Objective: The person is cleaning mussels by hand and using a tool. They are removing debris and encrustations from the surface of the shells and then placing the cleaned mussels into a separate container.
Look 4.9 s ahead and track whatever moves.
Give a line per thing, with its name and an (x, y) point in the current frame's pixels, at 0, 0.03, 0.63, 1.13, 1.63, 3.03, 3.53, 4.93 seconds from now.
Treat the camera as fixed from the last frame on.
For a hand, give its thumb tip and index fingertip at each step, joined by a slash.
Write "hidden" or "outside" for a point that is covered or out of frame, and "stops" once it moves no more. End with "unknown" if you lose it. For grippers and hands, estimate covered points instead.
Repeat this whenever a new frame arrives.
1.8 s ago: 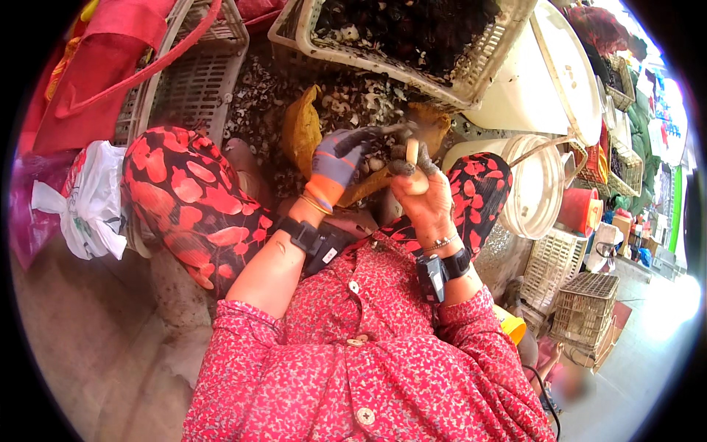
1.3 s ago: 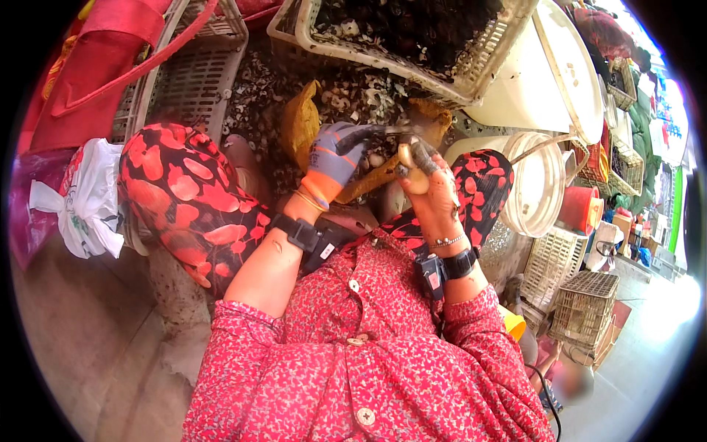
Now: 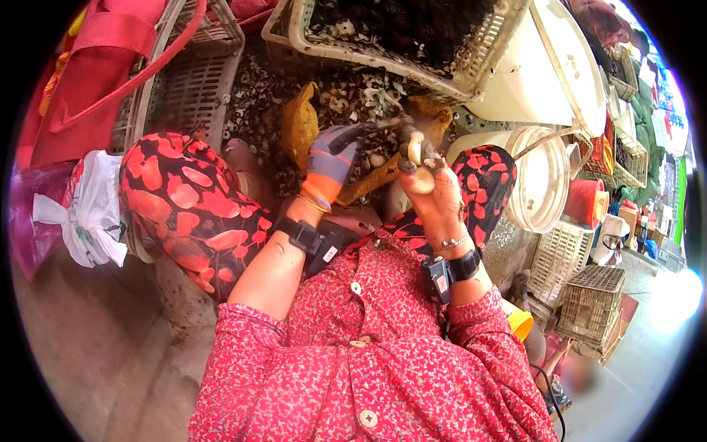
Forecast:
small peeling knife: (376, 126) (381, 127) (378, 122) (378, 124) (367, 115) (392, 130) (394, 133) (402, 128)
partly peeled water chestnut: (415, 147) (415, 145) (409, 145) (404, 147) (412, 146) (408, 146) (408, 147) (394, 143)
peeled white water chestnut: (420, 181) (419, 180) (412, 182) (412, 182) (420, 183) (417, 182) (416, 183) (400, 190)
left hand: (367, 146)/(375, 131) (371, 148)/(380, 132) (372, 141)/(380, 127) (359, 140)/(374, 128) (361, 136)/(369, 121) (372, 144)/(383, 130) (371, 145)/(385, 131) (388, 154)/(394, 131)
right hand: (431, 150)/(418, 137) (431, 150)/(419, 138) (427, 152)/(413, 139) (422, 147)/(417, 129) (426, 148)/(418, 133) (422, 150)/(417, 134) (420, 152)/(418, 136) (403, 155)/(395, 147)

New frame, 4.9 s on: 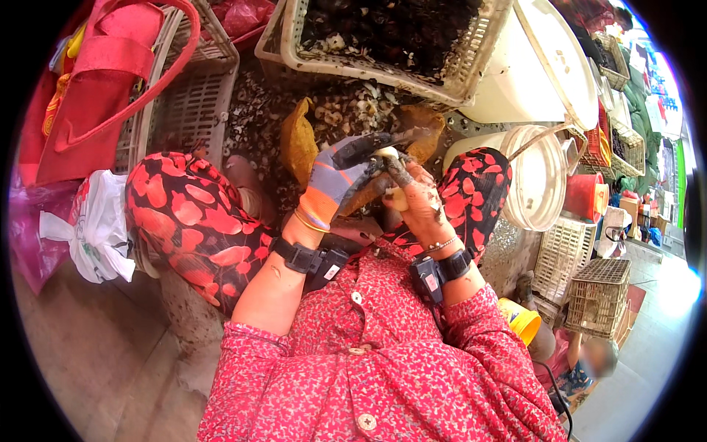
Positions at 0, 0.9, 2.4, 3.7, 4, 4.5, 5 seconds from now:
small peeling knife: (393, 138) (378, 134) (360, 105) (389, 147) (360, 134) (413, 165) (390, 136)
partly peeled water chestnut: (387, 154) (408, 154) hidden hidden (437, 176) (443, 169) (454, 164)
peeled white water chestnut: (395, 199) (416, 196) hidden hidden hidden hidden hidden
dark-skinned water chestnut: hidden hidden (366, 123) (401, 155) (414, 167) (418, 154) (434, 141)
left hand: (381, 164)/(385, 141) (350, 150)/(358, 140) (349, 132)/(353, 122) (374, 157)/(391, 145) (365, 151)/(372, 137) (380, 162)/(398, 150) (363, 153)/(373, 138)
right hand: (396, 164)/(388, 157) (411, 167)/(408, 142) (366, 130)/(361, 115) (400, 173)/(399, 157) (407, 183)/(405, 164) (410, 178)/(412, 151) (423, 160)/(434, 130)

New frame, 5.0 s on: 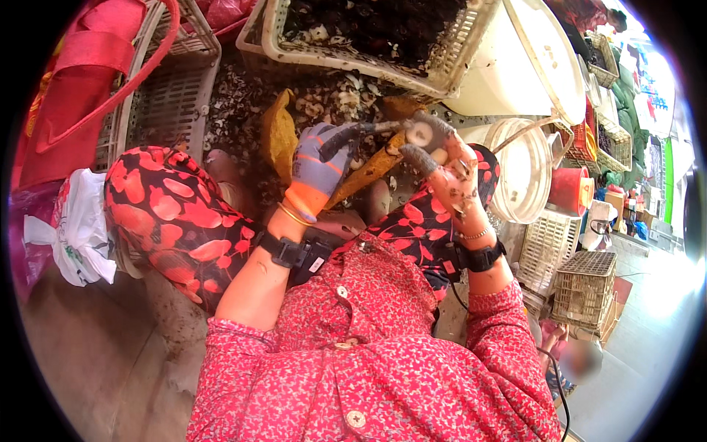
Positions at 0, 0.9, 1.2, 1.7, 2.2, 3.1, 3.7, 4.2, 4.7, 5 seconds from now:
small peeling knife: (373, 128) (379, 138) (364, 147) (333, 123) (341, 127) (338, 133) (359, 136) (323, 115) (354, 126) (359, 132)
dark-skinned water chestnut: (419, 134) hidden hidden (387, 145) (394, 132) (380, 138) (386, 145) (381, 137) stops
left hand: (346, 145)/(356, 131) (368, 156)/(369, 134) (361, 156)/(374, 148) (328, 140)/(338, 130) (329, 137)/(335, 124) (326, 142)/(331, 131) (341, 142)/(348, 130) (316, 122)/(321, 110) (346, 137)/(352, 127) (360, 141)/(366, 135)
right hand: (407, 153)/(419, 123) (388, 162)/(386, 161) (366, 169)/(376, 153) (374, 159)/(379, 157) (387, 140)/(400, 131) (390, 138)/(392, 152) (402, 134)/(391, 142) (383, 142)/(377, 136) (392, 143)/(383, 140) (389, 141)/(384, 138)

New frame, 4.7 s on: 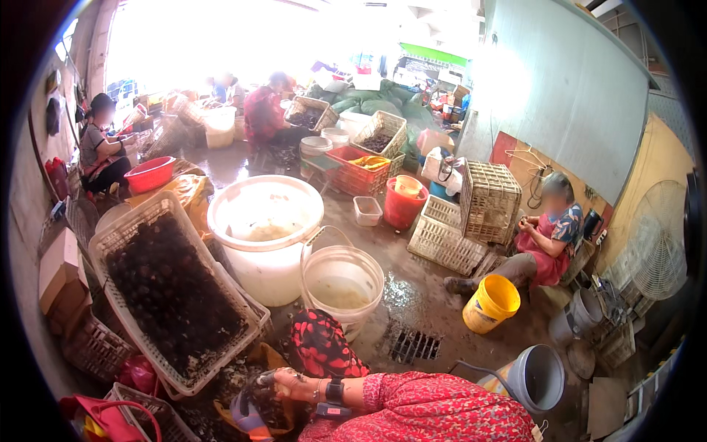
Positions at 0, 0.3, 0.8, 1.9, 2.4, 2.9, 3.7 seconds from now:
right hand: (268, 376)/(265, 379) (268, 375)/(264, 377) (264, 375)/(260, 376) (260, 373)/(253, 369) (260, 374)/(252, 375) stops

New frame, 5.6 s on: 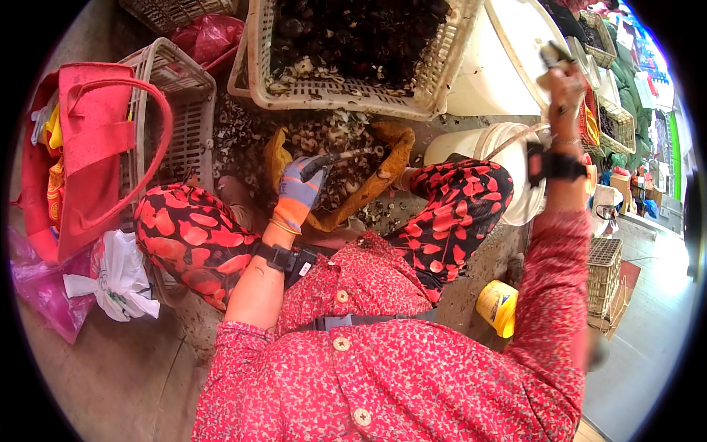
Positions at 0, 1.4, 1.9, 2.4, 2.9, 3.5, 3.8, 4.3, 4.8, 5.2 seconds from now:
small peeling knife: (345, 156) (323, 109) (342, 127) (348, 121) (335, 121) (334, 133) (352, 139) (363, 157) (375, 173) (327, 144)
dark unpeeled water chestnut: hidden (337, 133) (353, 153) (360, 159) hidden hidden hidden hidden hidden hidden
dark muddy water chestnut: hidden hidden hidden hidden (352, 71) (344, 155) (356, 163) (376, 164) (381, 169) (377, 170)
left hand: (324, 169)/(328, 158) (317, 144)/(326, 129) (329, 156)/(334, 140) (337, 160)/(338, 138) (321, 150)/(322, 136) (329, 157)/(333, 147) (345, 164)/(347, 154) (339, 172)/(347, 159) (341, 174)/(354, 163) (325, 168)/(332, 151)
right hand: (541, 67)/(546, 66) (351, 142)/(344, 134) (355, 165)/(357, 161) (355, 179)/(370, 161) (349, 80)/(352, 75) (342, 174)/(348, 155) (351, 181)/(354, 154) (374, 178)/(375, 159) (366, 188)/(367, 165) (368, 188)/(372, 162)

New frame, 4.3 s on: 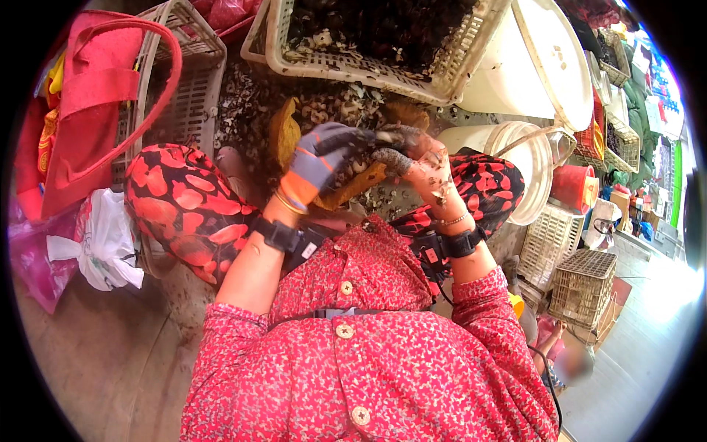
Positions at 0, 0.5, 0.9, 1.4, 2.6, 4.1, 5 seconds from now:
small peeling knife: (373, 135) (384, 151) (337, 118) (361, 134) (376, 145) (366, 139) (345, 117)
left hand: (346, 148)/(356, 135) (349, 149)/(364, 139) (332, 142)/(342, 125) (337, 144)/(348, 129) (347, 144)/(357, 133) (341, 146)/(355, 132) (326, 139)/(333, 122)

